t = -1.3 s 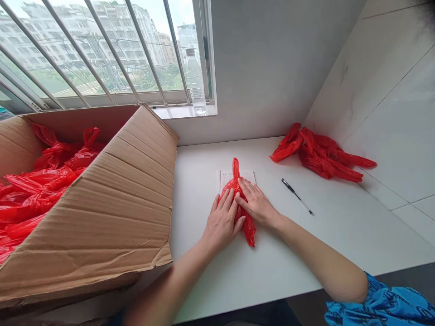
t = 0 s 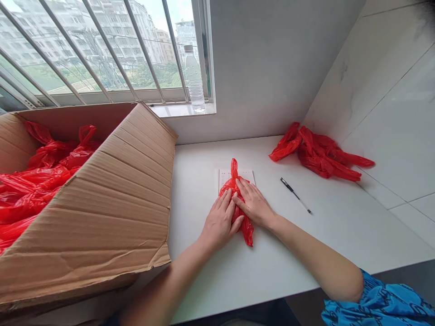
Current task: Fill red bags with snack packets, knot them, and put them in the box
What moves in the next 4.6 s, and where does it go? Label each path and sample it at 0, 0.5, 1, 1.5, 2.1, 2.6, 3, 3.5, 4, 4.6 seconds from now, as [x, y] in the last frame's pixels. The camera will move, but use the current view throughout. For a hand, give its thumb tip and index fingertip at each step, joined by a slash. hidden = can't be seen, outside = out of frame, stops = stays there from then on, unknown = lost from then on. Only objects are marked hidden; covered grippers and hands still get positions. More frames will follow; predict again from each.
knotted red plastic bag of snacks: [235, 197] [235, 198] [235, 203] [234, 205] [233, 205] [236, 205] [230, 197] [232, 193] [230, 190] [231, 193]
left hand: [242, 216]/[238, 196] [242, 217]/[238, 196] [218, 202]/[225, 190] [223, 197]/[226, 192] [214, 192]/[215, 187] [224, 196]/[227, 195] [219, 193]/[219, 188] [224, 195]/[225, 192] [225, 196]/[223, 190] [229, 197]/[225, 191]

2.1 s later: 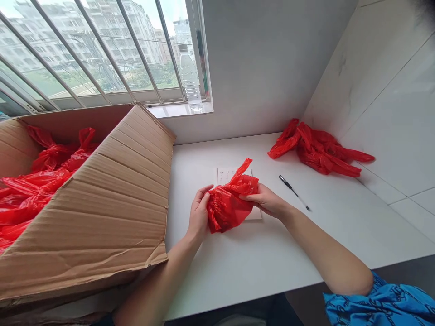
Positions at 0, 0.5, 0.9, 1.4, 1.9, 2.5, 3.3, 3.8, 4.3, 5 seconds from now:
knotted red plastic bag of snacks: [230, 204] [232, 203] [226, 195] [229, 192] [227, 188] [228, 192] [222, 189] [237, 180] [233, 184] [231, 184]
left hand: [211, 191]/[212, 186] [221, 195]/[224, 194] [216, 192]/[216, 187] [221, 194]/[222, 191] [222, 195]/[220, 189] [225, 196]/[222, 190] [222, 195]/[216, 186] [211, 189]/[207, 184] [217, 193]/[219, 187] [209, 189]/[212, 184]
right hand: [240, 195]/[233, 188] [244, 183]/[236, 184] [234, 198]/[231, 182] [241, 184]/[236, 175] [238, 194]/[240, 173] [238, 193]/[239, 174] [240, 197]/[236, 173] [251, 174]/[242, 176] [252, 174]/[242, 177] [241, 190]/[236, 179]

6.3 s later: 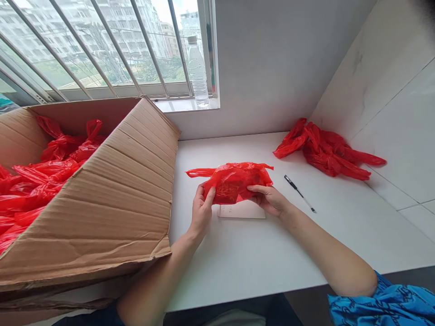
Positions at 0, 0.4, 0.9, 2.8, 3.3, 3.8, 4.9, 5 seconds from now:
knotted red plastic bag of snacks: [236, 183] [242, 191] [222, 300] hidden hidden hidden hidden hidden
red plastic bag of snacks: [290, 144] [290, 144] [290, 144] [290, 144] [291, 142] [280, 155] [241, 184] [238, 188]
left hand: [215, 187]/[215, 182] [224, 200]/[227, 191] [194, 308]/[203, 303] unknown
right hand: [248, 187]/[244, 180] [254, 203]/[247, 193] unknown

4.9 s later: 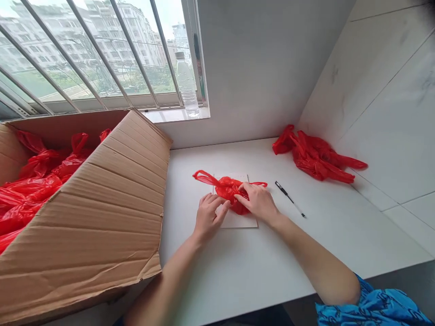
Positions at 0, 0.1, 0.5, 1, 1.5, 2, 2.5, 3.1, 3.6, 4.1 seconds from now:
red plastic bag of snacks: [232, 194] [229, 198] [227, 202] [230, 196] [228, 200] [230, 201] [235, 203] [241, 207] stops
left hand: [228, 203]/[230, 208] [213, 195]/[217, 205] [231, 206]/[225, 190] [208, 193]/[210, 195] [220, 202]/[224, 200] [219, 203]/[217, 190] [202, 220]/[213, 228] [235, 217]/[227, 227] [223, 216]/[224, 222] [226, 214]/[226, 215]
right hand: [237, 194]/[241, 194] [240, 195]/[238, 195] [240, 198]/[234, 195] [250, 183]/[247, 183] [234, 197]/[233, 197] [243, 189]/[246, 182] [261, 207]/[261, 205] [253, 222]/[251, 211] [239, 208]/[237, 205] [242, 212]/[237, 211]

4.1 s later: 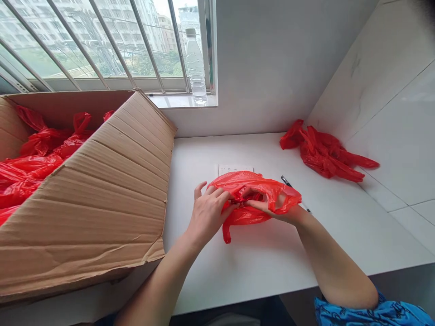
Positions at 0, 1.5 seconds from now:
left hand: [231, 203]/[231, 205] [238, 201]/[236, 185]
right hand: [249, 202]/[243, 200] [242, 194]/[239, 196]

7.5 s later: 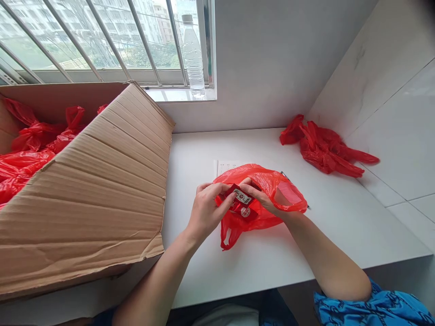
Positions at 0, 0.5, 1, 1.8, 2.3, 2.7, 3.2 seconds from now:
red plastic bag of snacks: [253, 197] [253, 197] [254, 197] [254, 197] [262, 205] [262, 205] [265, 189]
red snack packet with white label: [241, 196] [237, 188] [237, 189] [238, 192] [255, 202] [255, 202] hidden
left hand: [233, 194]/[233, 195] [229, 187]/[228, 202] [227, 186]/[229, 203] [224, 184]/[228, 189] [224, 212]/[231, 204] [227, 267]/[240, 248] [193, 186]/[187, 180]

